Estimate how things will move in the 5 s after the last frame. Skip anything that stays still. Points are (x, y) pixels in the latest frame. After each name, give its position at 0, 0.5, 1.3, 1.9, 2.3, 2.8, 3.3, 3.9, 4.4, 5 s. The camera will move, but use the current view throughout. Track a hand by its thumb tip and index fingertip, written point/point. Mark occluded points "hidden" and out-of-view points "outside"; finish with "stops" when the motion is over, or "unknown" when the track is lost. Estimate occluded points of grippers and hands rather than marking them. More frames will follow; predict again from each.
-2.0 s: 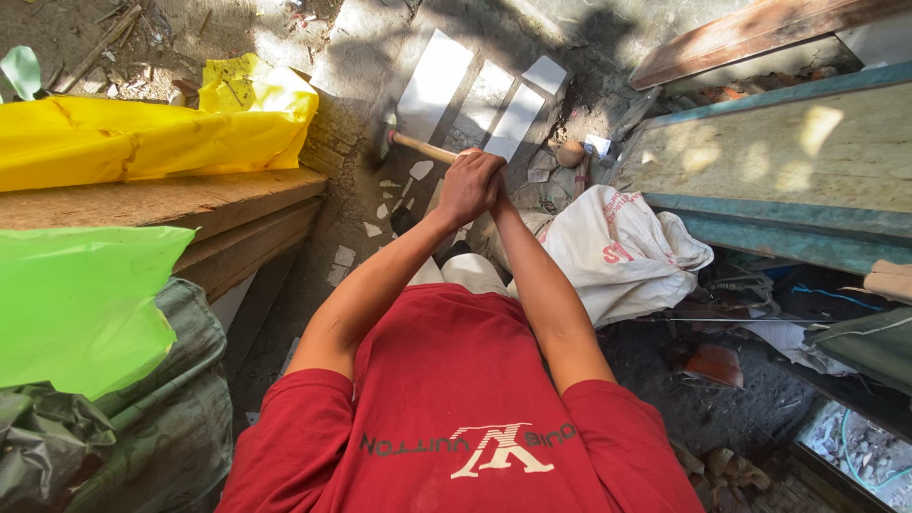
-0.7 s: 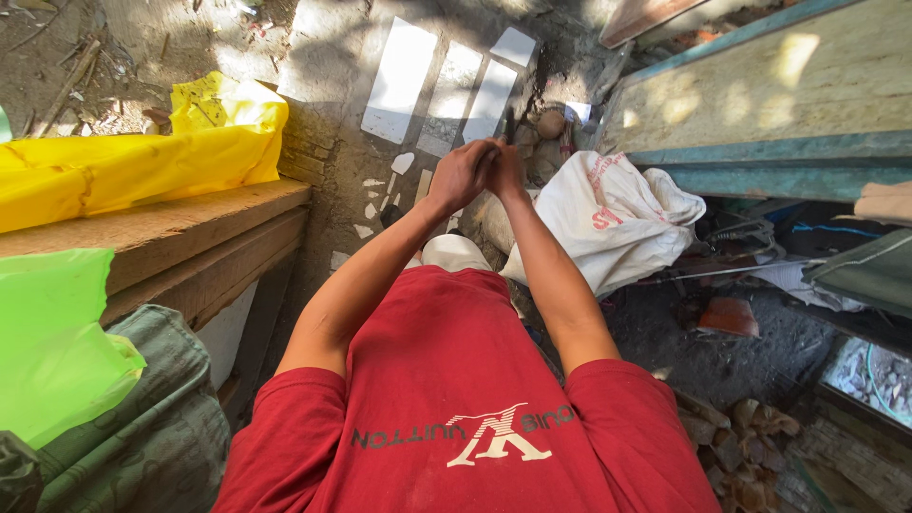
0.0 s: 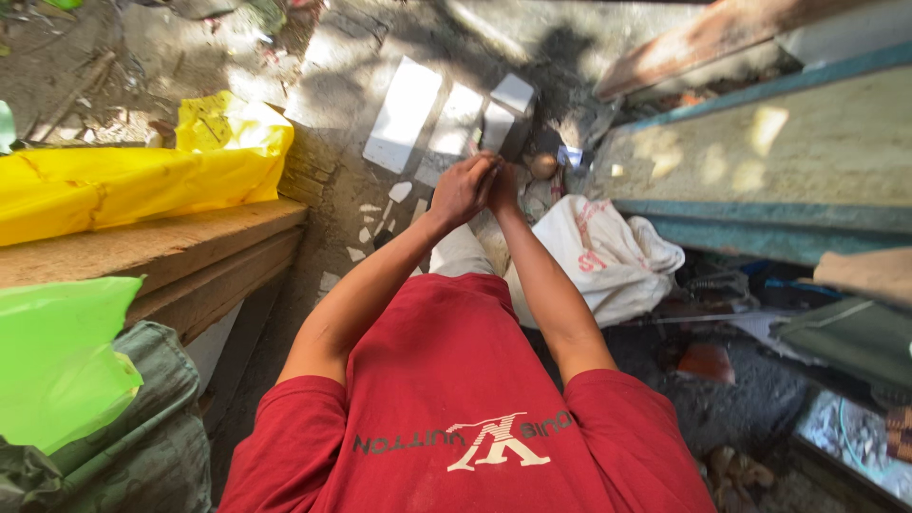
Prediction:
wooden-handled tool with dark head: (476, 143) (417, 109) (443, 98) (459, 96) (495, 90) (430, 88) (481, 59) (442, 34) (453, 9) outside
left hand: (495, 172)/(497, 162) (516, 136)/(516, 123) (535, 123)/(535, 112) (535, 136)/(538, 122) (537, 121)/(539, 111) (531, 123)/(531, 112) (504, 99)/(506, 89) (476, 80)/(479, 72) (468, 51)/(469, 44) outside
right hand: (476, 166)/(477, 161) (479, 131)/(472, 131) (494, 129)/(492, 122) (502, 128)/(495, 126) (506, 123)/(506, 121) (490, 125)/(485, 120) (487, 95)/(478, 94) (459, 78)/(460, 76) (466, 43)/(456, 48) (448, 14)/(447, 8)

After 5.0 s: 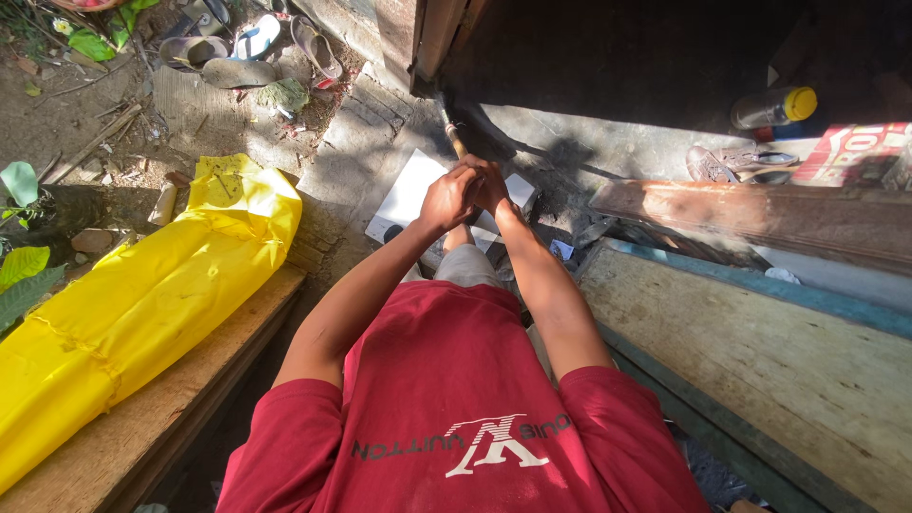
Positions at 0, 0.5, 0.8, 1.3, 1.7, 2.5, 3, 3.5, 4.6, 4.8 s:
wooden-handled tool with dark head: (453, 134) (472, 110) (440, 104) (417, 105) (354, 77) (346, 61) (387, 99) (358, 71) (429, 110) (405, 107)
left hand: (480, 183)/(480, 177) (501, 153)/(505, 146) (509, 147)/(511, 138) (446, 153)/(444, 144) (414, 142)/(412, 134) (421, 150)/(418, 140) (406, 151)/(404, 144) (415, 156)/(412, 148) (436, 151)/(433, 140) (444, 159)/(443, 150)
right hand: (459, 174)/(459, 168) (477, 157)/(475, 148) (484, 158)/(483, 148) (426, 159)/(424, 154) (395, 154)/(393, 143) (399, 148)/(392, 139) (394, 160)/(395, 155) (393, 155)/(388, 143) (419, 152)/(422, 149) (423, 156)/(419, 152)

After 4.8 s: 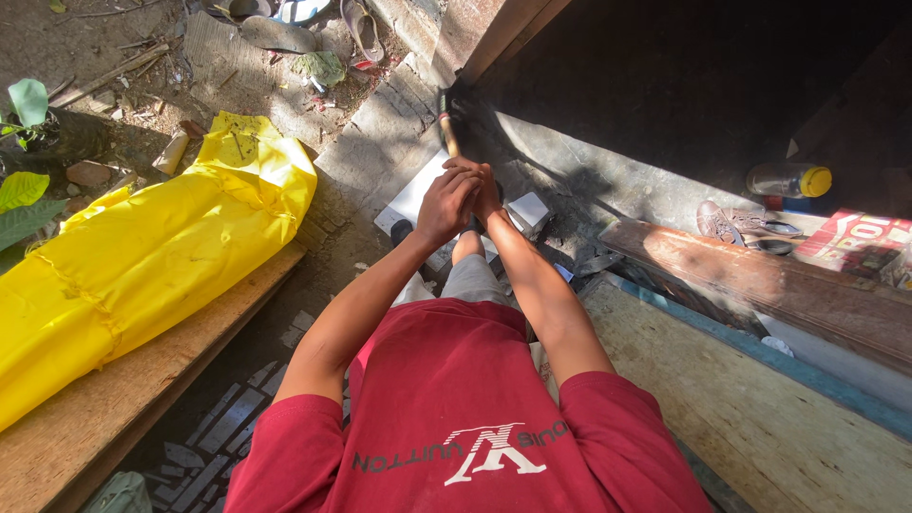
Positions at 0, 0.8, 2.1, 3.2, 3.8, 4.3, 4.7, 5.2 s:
wooden-handled tool with dark head: (447, 125) (407, 101) (411, 147) (400, 104) (465, 148) (408, 88) (410, 123) (381, 117)
left hand: (477, 189)/(478, 180) (474, 179)/(475, 166) (460, 164)/(461, 155) (483, 179)/(484, 169) (495, 168)/(498, 154) (476, 163)/(476, 150) (455, 154)/(455, 142) (453, 153)/(454, 137)
right hand: (450, 174)/(447, 169) (443, 154)/(439, 152) (431, 156)/(430, 154) (449, 159)/(451, 156) (479, 160)/(482, 160) (449, 144)/(446, 142) (436, 137)/(428, 137) (445, 123)/(428, 124)

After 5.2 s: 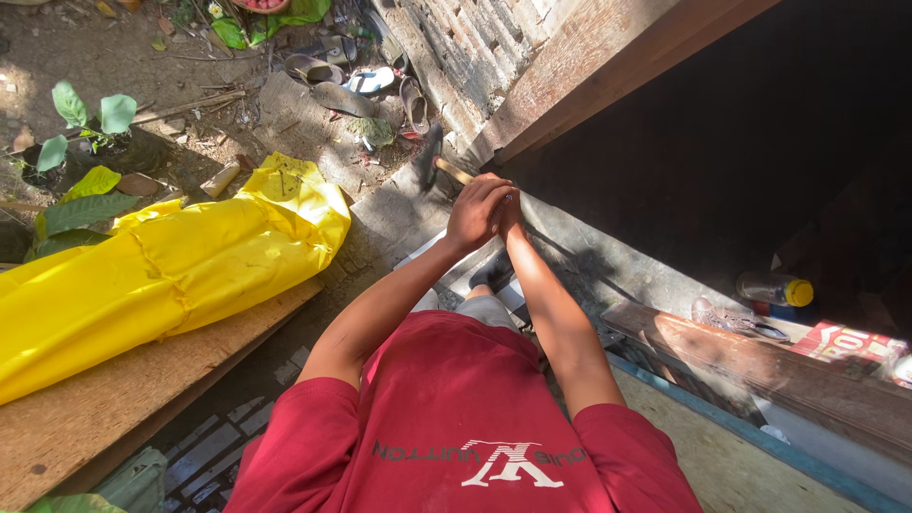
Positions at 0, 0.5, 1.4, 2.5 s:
left hand: (507, 201)/(510, 188) (501, 217)/(506, 205) (499, 226)/(500, 221) (485, 232)/(492, 220)
right hand: (494, 182)/(479, 181) (482, 208)/(481, 197) (486, 223)/(485, 196) (474, 227)/(484, 194)

